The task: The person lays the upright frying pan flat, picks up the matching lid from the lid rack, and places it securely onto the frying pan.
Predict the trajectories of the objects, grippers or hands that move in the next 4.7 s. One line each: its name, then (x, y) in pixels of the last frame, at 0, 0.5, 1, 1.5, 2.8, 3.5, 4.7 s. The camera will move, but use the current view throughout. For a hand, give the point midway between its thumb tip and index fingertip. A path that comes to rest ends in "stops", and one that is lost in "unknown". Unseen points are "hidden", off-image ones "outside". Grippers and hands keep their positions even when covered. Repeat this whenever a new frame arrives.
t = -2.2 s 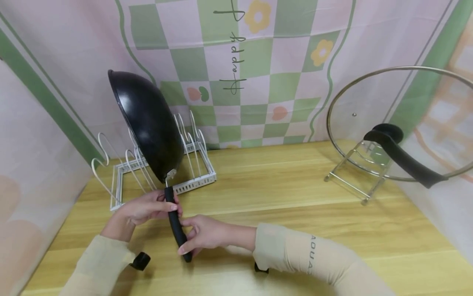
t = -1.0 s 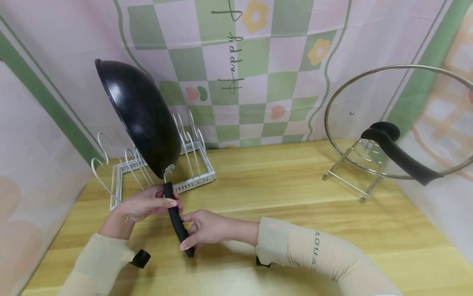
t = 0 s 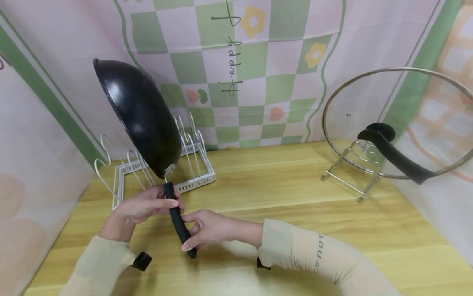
black frying pan: (143, 123) (140, 118) (137, 112) (139, 108) (150, 97) (157, 91) (174, 87)
left hand: (188, 202) (188, 202) (188, 200) (190, 199) (198, 199) (206, 197) (212, 194)
right hand: (189, 234) (189, 234) (189, 235) (191, 235) (196, 230) (202, 233) (205, 230)

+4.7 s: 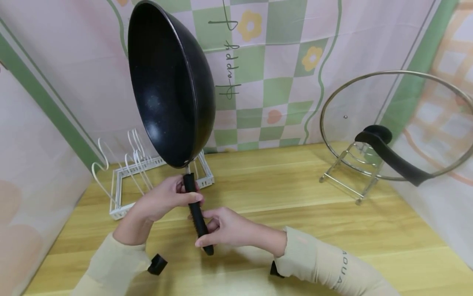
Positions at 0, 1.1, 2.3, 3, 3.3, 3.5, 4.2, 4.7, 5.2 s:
black frying pan: (171, 90) (190, 91) (209, 91) (224, 100) (227, 104) (231, 108) (247, 117) (251, 125) (253, 131)
left hand: (210, 196) (218, 195) (228, 187) (232, 194) (233, 195) (234, 196) (240, 199) (242, 202) (244, 204)
right hand: (203, 233) (206, 231) (213, 232) (213, 234) (213, 235) (213, 236) (217, 235) (217, 237) (217, 240)

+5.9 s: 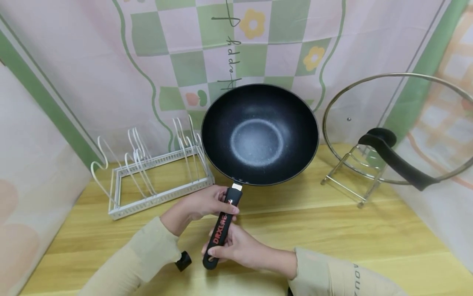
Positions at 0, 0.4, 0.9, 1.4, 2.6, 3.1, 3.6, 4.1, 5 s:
black frying pan: (259, 139) (260, 143) (262, 148) (261, 155) (260, 162) (260, 164) (260, 166) stops
left hand: (247, 209) (248, 211) (249, 213) (250, 217) (250, 219) (252, 220) stops
right hand: (219, 244) (220, 247) (220, 247) (221, 252) stops

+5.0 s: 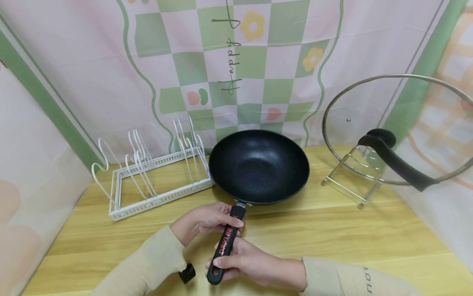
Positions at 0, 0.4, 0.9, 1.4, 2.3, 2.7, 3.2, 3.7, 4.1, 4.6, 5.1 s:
left hand: (252, 225) (251, 224) (251, 224) (251, 223) (252, 221) (251, 221) (246, 220) (242, 221) (240, 220) (239, 219) (239, 213)
right hand: (223, 255) (222, 255) (222, 254) (222, 251) (225, 256) (229, 259) (245, 254) (260, 234) (266, 224) (279, 209) (295, 191)

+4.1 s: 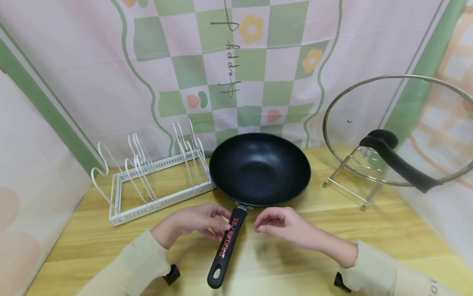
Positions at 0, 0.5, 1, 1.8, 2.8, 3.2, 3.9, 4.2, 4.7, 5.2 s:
left hand: (241, 224) (240, 222) (240, 216) (266, 184) (307, 156) (323, 155) (346, 170) (349, 176) (345, 173) (347, 177)
right hand: (267, 227) (280, 211) (296, 194) (328, 179) (364, 162) (362, 157) stops

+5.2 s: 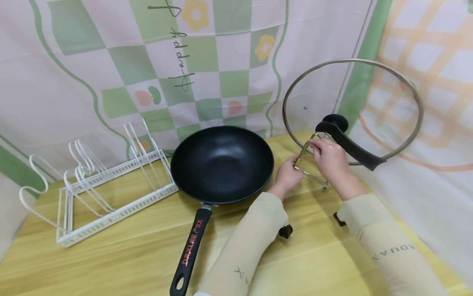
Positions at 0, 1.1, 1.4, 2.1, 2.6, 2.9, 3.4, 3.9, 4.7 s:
glass lid with black handle: (353, 113) (353, 113) (350, 114) (348, 115) (346, 116) (345, 117) stops
metal wire lid rack: (311, 159) (309, 160) (308, 161) (303, 164) (301, 166) (300, 167) (298, 169) stops
left hand: (310, 163) (310, 167) (308, 168) (304, 169) (301, 170) (300, 171) stops
right hand: (321, 142) (318, 144) (317, 144) (314, 145) (311, 146) (310, 147) stops

